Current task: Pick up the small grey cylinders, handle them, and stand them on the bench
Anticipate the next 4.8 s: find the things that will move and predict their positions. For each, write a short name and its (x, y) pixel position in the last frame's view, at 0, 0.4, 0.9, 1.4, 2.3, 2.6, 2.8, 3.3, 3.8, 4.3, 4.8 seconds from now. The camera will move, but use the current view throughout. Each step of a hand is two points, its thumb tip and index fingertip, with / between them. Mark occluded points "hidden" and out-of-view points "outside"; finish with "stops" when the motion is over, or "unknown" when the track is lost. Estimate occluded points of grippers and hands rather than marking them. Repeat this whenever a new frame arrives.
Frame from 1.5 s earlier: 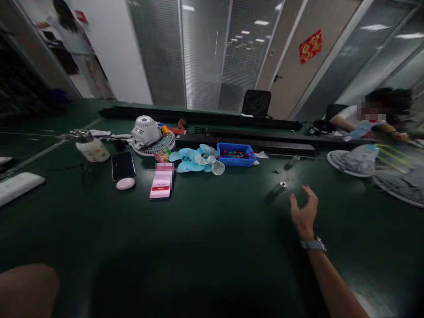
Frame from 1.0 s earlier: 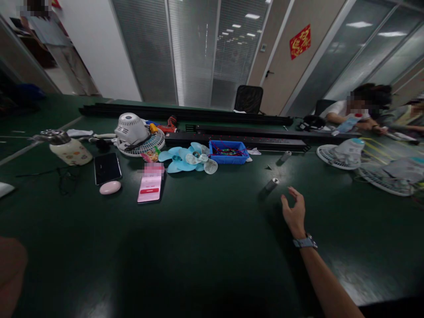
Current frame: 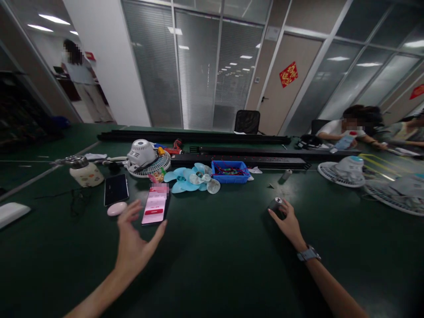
small grey metal cylinder: (275, 205) (278, 206) (283, 207) (234, 228) (219, 241) (230, 231) (266, 202) (287, 210) (294, 217) (292, 214) (288, 210)
right hand: (348, 205)/(362, 194) (348, 198)/(351, 193) (349, 200)/(355, 195) (305, 226)/(306, 215) (285, 245)/(290, 235) (296, 237)/(300, 226) (333, 206)/(339, 201) (351, 205)/(356, 199) (349, 207)/(355, 200) stops

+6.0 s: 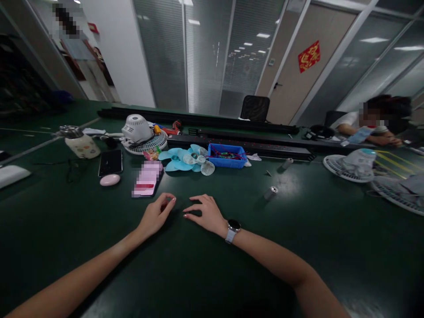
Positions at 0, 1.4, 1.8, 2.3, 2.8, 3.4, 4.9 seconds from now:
small grey metal cylinder: (271, 193) (271, 193) (271, 193) (261, 191) (186, 218) (187, 222) (242, 221)
left hand: (250, 197)/(250, 196) (259, 191)/(258, 190) (258, 193)/(258, 192) (257, 195)/(257, 192) (255, 195)/(255, 192) (282, 214)/(283, 210) (257, 202)/(257, 196)
right hand: (261, 214)/(260, 207) (355, 182)/(353, 181) (353, 183)/(351, 181) (343, 189)/(348, 183) (275, 226)/(276, 211) (274, 226)/(277, 212) (312, 206)/(318, 193)

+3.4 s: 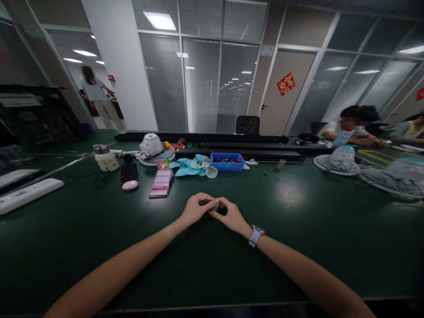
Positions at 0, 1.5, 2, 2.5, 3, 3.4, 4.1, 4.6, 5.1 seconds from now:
small grey metal cylinder: (215, 206) (261, 198) (261, 198) (261, 198) (261, 198) (263, 191) (210, 208) (210, 208) (240, 190)
left hand: (291, 198)/(292, 197) (269, 193)/(268, 191) (269, 195)/(268, 192) (265, 192)/(264, 191) (263, 191)/(262, 189) (264, 188)/(263, 187) (287, 200)/(288, 196) (277, 197)/(277, 193) (266, 191)/(266, 186)
right hand: (286, 209)/(287, 199) (316, 192)/(319, 181) (281, 201)/(282, 199) (350, 176)/(349, 177) (351, 177)/(349, 178) (343, 182)/(348, 179) (285, 209)/(283, 198) (284, 210)/(284, 198) (313, 188)/(315, 180)

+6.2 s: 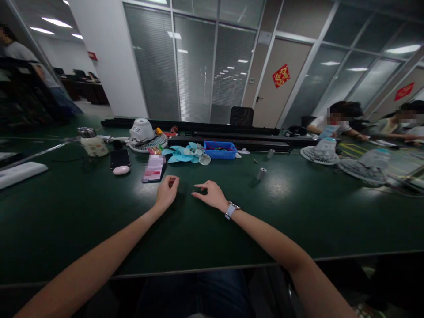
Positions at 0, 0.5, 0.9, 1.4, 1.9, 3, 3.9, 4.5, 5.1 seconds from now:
small grey metal cylinder: (261, 174) (261, 174) (261, 174) (261, 174) (263, 172) (210, 186) (259, 168) (262, 172) (262, 172)
tiny dark metal insert: (193, 190) (244, 165) hidden hidden hidden hidden (199, 189) (199, 189) hidden
left hand: (253, 173)/(253, 174) (256, 175)/(255, 176) (256, 175)/(255, 176) (257, 176)/(256, 176) (258, 177)/(257, 176) (282, 178)/(282, 177) (259, 174)/(261, 172) (252, 170)/(256, 171) (254, 172)/(257, 174)
right hand: (267, 190)/(269, 182) (322, 160)/(322, 159) (341, 162)/(341, 163) (342, 160)/(342, 162) (337, 165)/(341, 161) (275, 192)/(279, 181) (327, 166)/(332, 161) (328, 164)/(339, 154) (281, 177)/(281, 175)

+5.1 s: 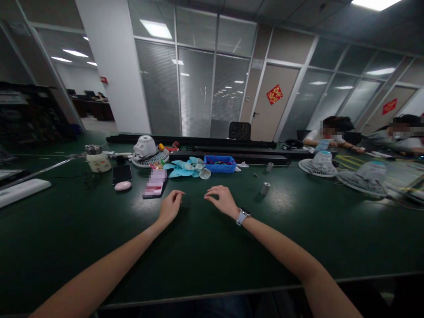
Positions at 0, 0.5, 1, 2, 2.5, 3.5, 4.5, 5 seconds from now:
small grey metal cylinder: (265, 188) (265, 188) (265, 188) (273, 180) (243, 182) (254, 173) (277, 167) (277, 167)
tiny dark metal insert: (200, 206) (200, 206) (200, 206) (200, 206) (200, 206) (200, 206) (200, 206) (234, 186)
left hand: (256, 188)/(258, 189) (257, 189)/(260, 190) (258, 190)/(261, 191) (261, 189)/(263, 192) (278, 183)/(280, 181) (273, 192)/(276, 192) (268, 179)/(268, 179) (267, 179)/(268, 180)
right hand: (282, 192)/(282, 191) (344, 176)/(344, 177) (345, 176)/(345, 177) (337, 183)/(341, 180) (282, 196)/(282, 187) (282, 195)/(282, 186) (322, 167)/(328, 162) (277, 186)/(277, 186)

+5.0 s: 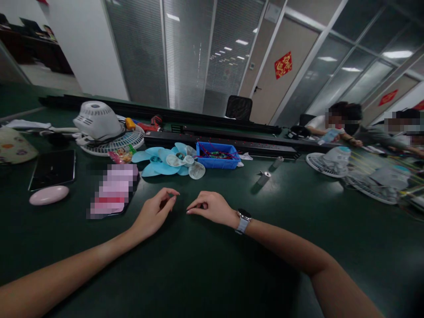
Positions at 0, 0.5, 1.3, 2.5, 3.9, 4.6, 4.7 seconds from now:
small grey metal cylinder: (264, 178) (264, 178) (262, 176) (196, 210) (267, 180) stops
tiny dark metal insert: (187, 212) hidden hidden hidden (178, 215) hidden hidden
left hand: (250, 194)/(252, 191) (251, 194)/(253, 191) (253, 195)/(253, 191) (272, 198)/(274, 198) (246, 193)/(250, 190) (249, 194)/(253, 192) (249, 194)/(253, 192)
right hand: (266, 205)/(265, 201) (348, 165)/(347, 165) (343, 170)/(344, 165) (272, 222)/(273, 202) (293, 192)/(294, 179) (349, 162)/(349, 162) (353, 165)/(353, 164)

